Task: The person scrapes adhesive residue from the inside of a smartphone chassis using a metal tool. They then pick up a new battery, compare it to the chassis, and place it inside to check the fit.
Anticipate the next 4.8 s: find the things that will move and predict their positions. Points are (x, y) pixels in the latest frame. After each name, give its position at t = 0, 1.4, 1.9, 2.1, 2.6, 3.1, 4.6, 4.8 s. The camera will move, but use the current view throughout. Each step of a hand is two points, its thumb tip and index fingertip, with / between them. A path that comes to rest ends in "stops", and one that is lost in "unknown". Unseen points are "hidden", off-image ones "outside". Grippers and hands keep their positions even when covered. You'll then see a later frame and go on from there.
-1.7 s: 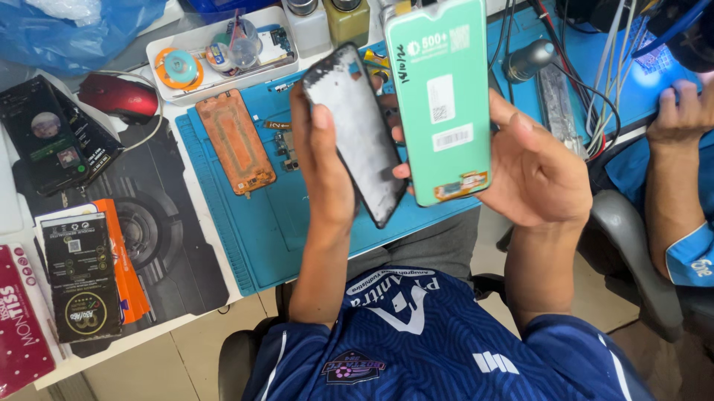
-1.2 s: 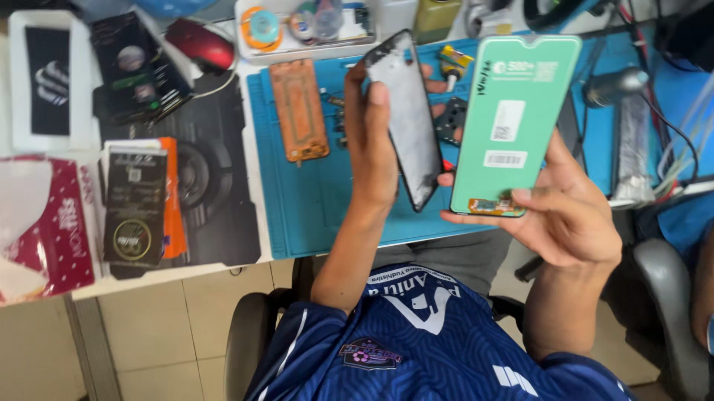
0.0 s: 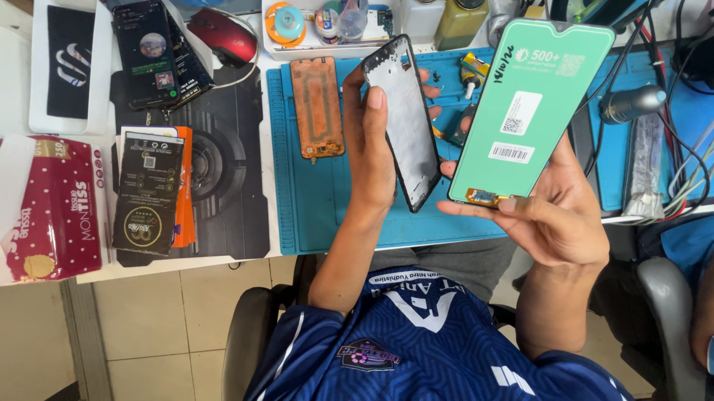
black smartphone chassis: (403, 123) (430, 116) (410, 119) (404, 115) (409, 123) (416, 123) (397, 209) (408, 211)
replacement phone screen with green backing: (527, 115) (462, 100) (438, 113) (439, 116) (429, 121) (433, 125) (444, 212) (440, 210)
left hand: (375, 91)/(386, 63) (423, 142)/(378, 54) (428, 153)/(376, 59) (418, 161)/(374, 67) (419, 150)/(372, 61) (416, 180)/(368, 54) (380, 214)/(338, 140) (461, 326)/(345, 145)
right hand: (503, 206)/(519, 95) (484, 193)/(491, 99) (474, 204)/(482, 97) (474, 208)/(478, 91) (462, 216)/(475, 87) (468, 222)/(487, 75) (515, 275)/(518, 81) (506, 275)/(515, 76)

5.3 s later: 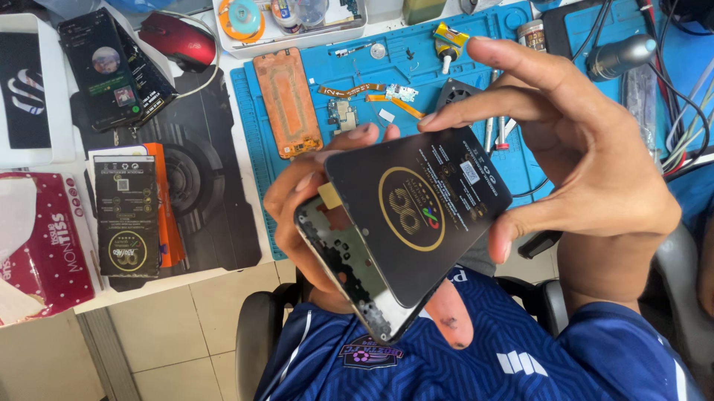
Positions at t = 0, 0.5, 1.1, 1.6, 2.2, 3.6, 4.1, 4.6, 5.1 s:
black smartphone chassis: (385, 236) (388, 234) (388, 236) (385, 237) (390, 236) (365, 145) (364, 146) (355, 146) (357, 145)
replacement phone screen with green backing: (417, 209) (412, 210) (419, 214) (411, 213) (414, 219) (401, 112) (383, 143) (377, 138) (377, 135)
left hand: (479, 345)/(298, 178) (478, 345)/(304, 172) (482, 348)/(306, 175) (479, 349)/(294, 176) (484, 343)/(297, 183) (339, 210)/(316, 54) (330, 212)/(324, 50) (318, 212)/(295, 44) (331, 218)/(307, 51)
right hand: (499, 270)/(483, 41) (499, 261)/(481, 40) (519, 267)/(487, 28) (502, 259)/(473, 33) (518, 262)/(477, 27) (461, 223)/(449, 37) (442, 240)/(424, 29) (433, 231)/(426, 23) (433, 225)/(427, 3)

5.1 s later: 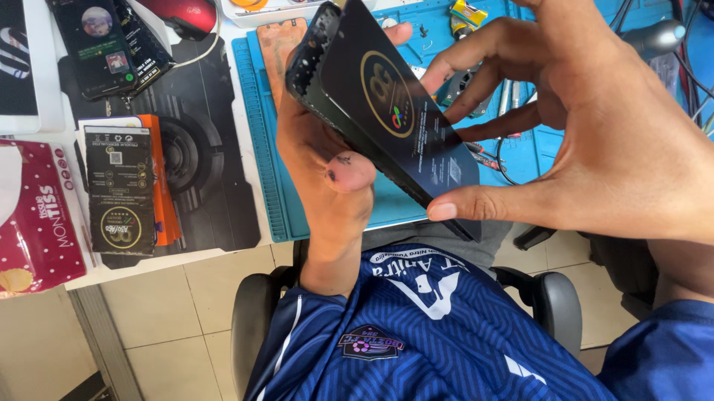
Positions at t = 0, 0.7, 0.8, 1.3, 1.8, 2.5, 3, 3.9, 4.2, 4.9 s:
black smartphone chassis: (374, 123) (382, 127) (382, 127) (393, 125) (389, 130) (392, 133) (397, 137) (402, 129) (452, 152) (474, 199)
replacement phone screen with green backing: (396, 111) (393, 116) (393, 118) (401, 115) (398, 124) (403, 126) (407, 126) (409, 123) (453, 150) (474, 199)
left hand: (348, 196)/(321, 21) (361, 193)/(347, 30) (361, 193)/(348, 30) (378, 187)/(348, 31) (367, 188)/(342, 32) (376, 194)/(341, 37) (395, 208)/(348, 39) (387, 135)/(392, 53) (422, 84)/(473, 81) (491, 97)/(500, 148)
right hand: (448, 211)/outside (448, 210)/outside (446, 213)/outside (452, 202)/outside (445, 212)/outside (447, 219)/outside (451, 220)/outside (449, 206)/outside (525, 203)/(480, 92) (523, 215)/(462, 178)

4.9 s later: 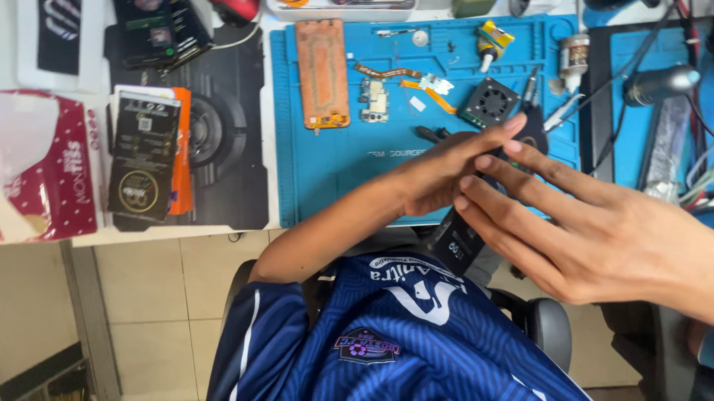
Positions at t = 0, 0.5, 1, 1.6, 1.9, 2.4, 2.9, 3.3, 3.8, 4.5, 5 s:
black smartphone chassis: (474, 217) (483, 178) (470, 178) (476, 187) (478, 188) (476, 190) (476, 194) (523, 197) (518, 192) (499, 213) (498, 204)
replacement phone screen with green backing: (474, 217) (487, 178) (473, 178) (480, 187) (481, 187) (481, 190) (479, 193) (546, 194) (548, 187) (509, 214) (502, 204)
left hand: (507, 122)/(507, 172) (443, 254)/(438, 101) (460, 233)/(448, 131) (459, 241)/(450, 138) (459, 249)/(451, 139) (456, 256)/(448, 143) (459, 264)/(448, 145) (549, 250)/(520, 132) (550, 244)/(519, 131) (486, 275)/(510, 149) (463, 261)/(500, 143)
right hand: (519, 241)/(467, 195) (498, 222)/(506, 123) (479, 227)/(491, 129) (485, 236)/(479, 155) (486, 239)/(481, 160) (484, 246)/(477, 165) (483, 248)/(478, 167) (540, 234)/(545, 153) (544, 232)/(544, 152) (498, 257)/(526, 172) (484, 254)/(508, 179)

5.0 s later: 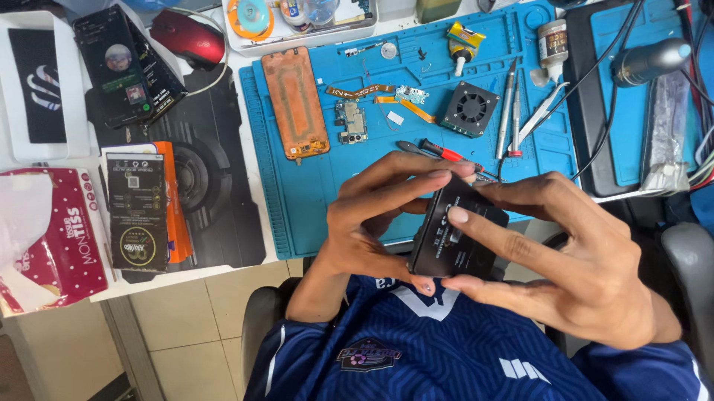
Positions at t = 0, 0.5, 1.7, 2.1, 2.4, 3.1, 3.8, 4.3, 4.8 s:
black smartphone chassis: (455, 232) (453, 231) (445, 234) (445, 232) (445, 232) (442, 234) (449, 222) (455, 208) (455, 245)
replacement phone screen with green backing: (460, 232) (457, 231) (449, 234) (449, 232) (448, 232) (445, 234) (452, 222) (457, 208) (455, 245)
left hand: (432, 292)/(444, 172) (421, 287)/(438, 171) (417, 288)/(426, 176) (416, 293)/(422, 209) (417, 294)/(422, 210) (414, 297)/(420, 220) (401, 274)/(418, 192) (407, 204)/(392, 181) (411, 214)/(405, 195)
right hand: (452, 282)/(460, 207) (445, 285)/(452, 211) (436, 286)/(436, 214) (436, 285)/(430, 224) (432, 285)/(428, 221) (431, 284)/(429, 223) (419, 261)/(426, 206) (424, 232)/(431, 186) (461, 235)/(500, 164)

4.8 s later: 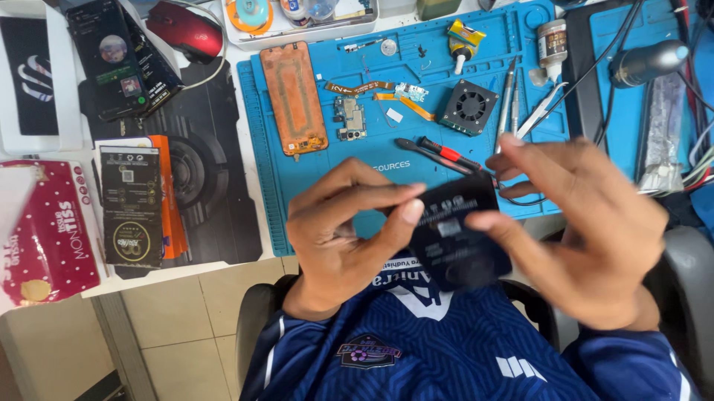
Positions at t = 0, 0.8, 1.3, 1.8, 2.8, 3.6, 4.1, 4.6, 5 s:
black smartphone chassis: (460, 232) (446, 280) (438, 199) (385, 150) (380, 175) (398, 194) (412, 218) (415, 225) (411, 230)
replacement phone screen with green backing: (460, 232) (446, 280) (438, 199) (386, 148) (382, 172) (400, 192) (415, 217) (417, 225) (414, 230)
left hand: (416, 201)/(411, 182) (413, 244)/(421, 195) (389, 251)/(465, 178) (387, 232)/(410, 110) (406, 258)/(410, 130) (422, 285)/(388, 129) (394, 276)/(373, 149) (381, 289)/(386, 206) (382, 267)/(389, 207)
right hand: (466, 222)/(506, 150) (489, 221)/(490, 191) (478, 130)/(475, 94) (428, 255)/(463, 198) (431, 262)/(466, 203) (435, 268)/(456, 191) (435, 280)/(432, 204) (429, 288)/(413, 218) (421, 286)/(407, 213)

